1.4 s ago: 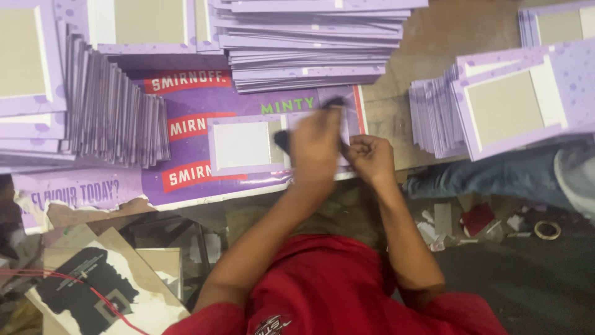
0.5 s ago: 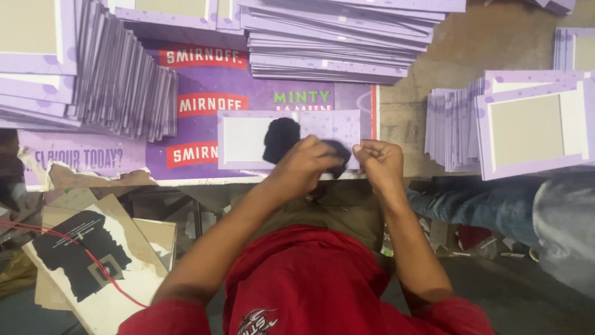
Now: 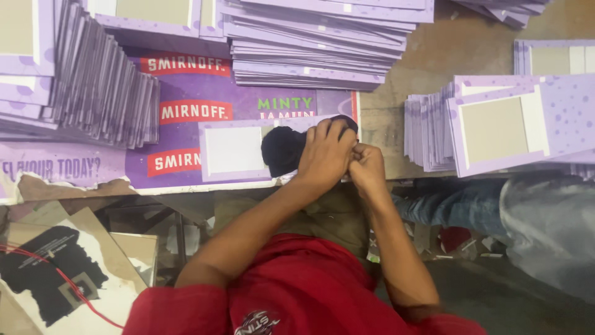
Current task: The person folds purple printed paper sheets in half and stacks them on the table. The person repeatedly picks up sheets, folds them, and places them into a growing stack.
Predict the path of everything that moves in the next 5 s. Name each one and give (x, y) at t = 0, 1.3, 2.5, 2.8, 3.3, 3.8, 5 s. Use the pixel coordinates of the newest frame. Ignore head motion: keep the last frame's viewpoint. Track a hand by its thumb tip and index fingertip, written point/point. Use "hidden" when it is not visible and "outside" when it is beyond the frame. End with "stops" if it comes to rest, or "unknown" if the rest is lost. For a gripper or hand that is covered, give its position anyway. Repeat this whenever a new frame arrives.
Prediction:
black cloth: (293, 147) (160, 159) (173, 151) (171, 131) (343, 140) (305, 138) (235, 147)
purple dotted sheet with white panel: (277, 149) (296, 145) (301, 141) (294, 129) (294, 139) (298, 142) (331, 140)
left hand: (351, 150)/(351, 139) (245, 138)/(226, 116) (217, 142)/(183, 114) (206, 143)/(182, 111) (357, 153)/(369, 128) (323, 144)/(324, 130) (254, 117)/(227, 96)
right hand: (347, 160)/(339, 156) (350, 156)/(358, 136) (350, 142)/(351, 133) (348, 142)/(360, 117) (366, 136)/(353, 132) (365, 136)/(352, 133) (458, 136)/(425, 121)

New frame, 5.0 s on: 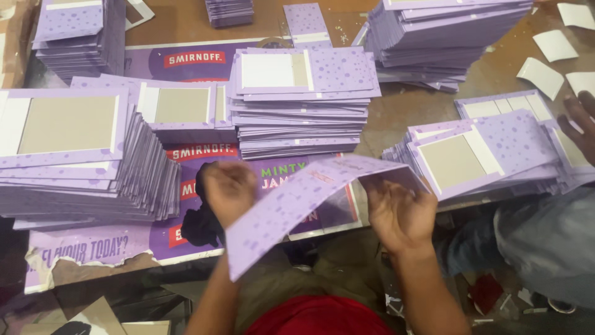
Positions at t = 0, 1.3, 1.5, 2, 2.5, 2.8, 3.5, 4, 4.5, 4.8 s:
purple dotted sheet with white panel: (321, 186) (291, 75) (296, 78) (299, 77) hidden hidden hidden hidden hidden hidden
bundle of purple sheets with white top panel: (305, 84) (305, 84) (305, 84) (299, 85) (302, 85) (307, 86) (308, 82) (307, 82) (315, 73) (339, 116)
left hand: (259, 176)/(238, 162) (237, 78)/(215, 60) (252, 81)/(229, 67) (257, 50)/(236, 74) (274, 69)/(231, 81) (275, 75)/(239, 87) (274, 81)/(243, 94) (273, 81)/(244, 95) (262, 78)/(243, 78) (237, 125)/(229, 64)
right hand: (413, 169)/(386, 161) (357, 74)/(364, 88) (351, 80)/(365, 82) (337, 75)/(345, 81) (344, 73)/(342, 82) (348, 68)/(348, 77) (353, 57)/(344, 66) (348, 63)/(342, 70) (355, 86)/(361, 68) (385, 158)/(395, 102)

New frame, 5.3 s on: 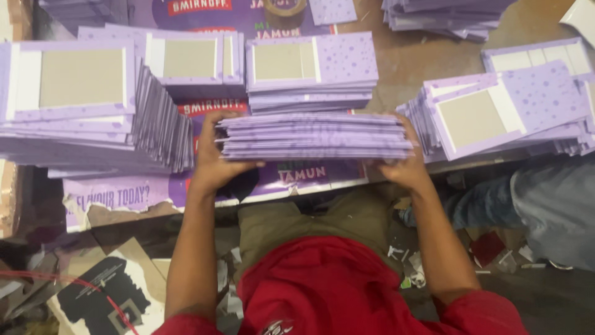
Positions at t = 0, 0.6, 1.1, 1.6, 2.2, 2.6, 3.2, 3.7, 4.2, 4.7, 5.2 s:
bundle of purple sheets with white top panel: (314, 137) (312, 138) (320, 144) (311, 121) (310, 130) (308, 123) (312, 115) (241, 60) (157, 21) (141, 24) (136, 25)
left hand: (264, 164)/(236, 115) (273, 167)/(250, 129) (289, 180)/(255, 109) (327, 138)/(324, 101) (305, 160)/(273, 106) (303, 162)/(293, 133) (302, 155)/(290, 134) (254, 83)/(250, 72) (172, 18)/(180, 29) (150, 17)/(172, 46) (173, 35)/(180, 60)
right hand: (365, 162)/(384, 114) (354, 159)/(380, 112) (357, 161)/(375, 118) (354, 148)/(392, 109) (305, 157)/(310, 131) (300, 160)/(306, 139) (299, 158)/(311, 126) (288, 85)/(279, 47) outside (202, 8)/outside (204, 14)/(202, 2)

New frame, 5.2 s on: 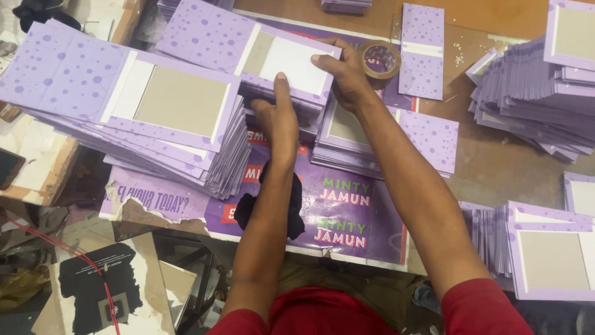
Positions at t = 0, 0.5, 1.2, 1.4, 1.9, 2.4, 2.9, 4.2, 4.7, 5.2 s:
bundle of purple sheets with white top panel: (249, 54) (255, 70) (255, 64) (260, 67) (264, 72) (268, 71) (267, 72) (267, 65) stops
bundle of purple sheets with grey top panel: (387, 141) (387, 141) (387, 141) (387, 141) (387, 141) (387, 141) (387, 141) (387, 141) (405, 130) (404, 139)
left hand: (281, 77)/(273, 93) (294, 101)/(284, 116) (282, 99)/(255, 112) (265, 108)/(252, 107) (253, 105)/(245, 103) (259, 105)/(255, 102) (254, 110)/(245, 108) (284, 129)/(270, 129) (342, 128)/(329, 139) (346, 127)/(340, 134)
right hand: (316, 61)/(317, 47) (313, 68)/(312, 53) (308, 36)/(295, 67) (304, 34)/(295, 66) (223, 24)/(226, 41) (229, 51)/(235, 58) (236, 53)/(238, 60) (475, 95)/(487, 92) (464, 145)/(457, 160) (464, 148)/(460, 162)

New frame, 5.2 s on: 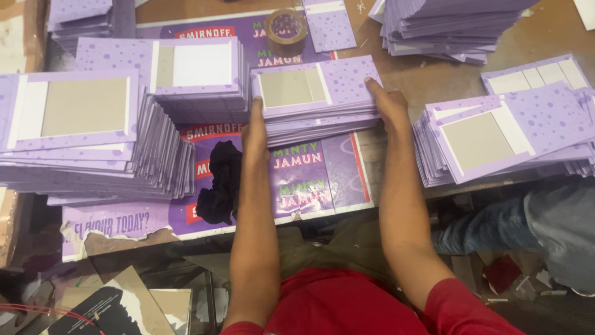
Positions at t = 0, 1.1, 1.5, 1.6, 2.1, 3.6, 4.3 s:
bundle of purple sheets with grey top panel: (318, 93) (322, 165) (325, 164) (326, 164) (320, 157) (308, 118) (307, 132)
left hand: (259, 98)/(263, 110) (254, 205)/(242, 154) (278, 189)/(265, 134) (283, 187)/(267, 135) (283, 181)/(260, 135) (311, 155)/(333, 78) (297, 165)/(304, 96)
right hand: (369, 81)/(376, 97) (383, 183)/(394, 125) (364, 191)/(397, 130) (364, 190)/(392, 133) (359, 187)/(368, 158) (296, 169)/(344, 105) (306, 171)/(333, 107)

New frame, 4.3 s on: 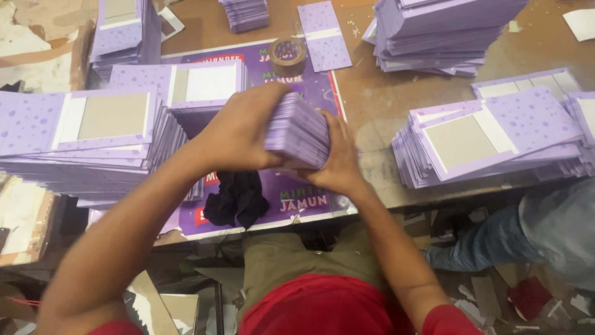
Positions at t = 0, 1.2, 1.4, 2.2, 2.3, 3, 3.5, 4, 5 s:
bundle of purple sheets with grey top panel: (296, 132) (302, 147) (304, 149) (335, 122) (322, 124) (312, 120) (255, 88) (170, 32) (156, 57)
left hand: (283, 159)/(287, 96) (297, 173)/(289, 130) (300, 177)/(290, 130) (311, 166)/(298, 112) (304, 168)/(294, 121) (305, 162)/(288, 128) (253, 107)/(234, 95) (177, 35)/(165, 62) (193, 86)/(176, 101)
right hand: (297, 170)/(318, 109) (322, 176)/(314, 118) (322, 174)/(316, 126) (319, 174)/(324, 142) (314, 174)/(316, 147) (307, 174)/(313, 142) (301, 109)/(288, 75) (249, 18)/(234, 25) (210, 31)/(204, 41)

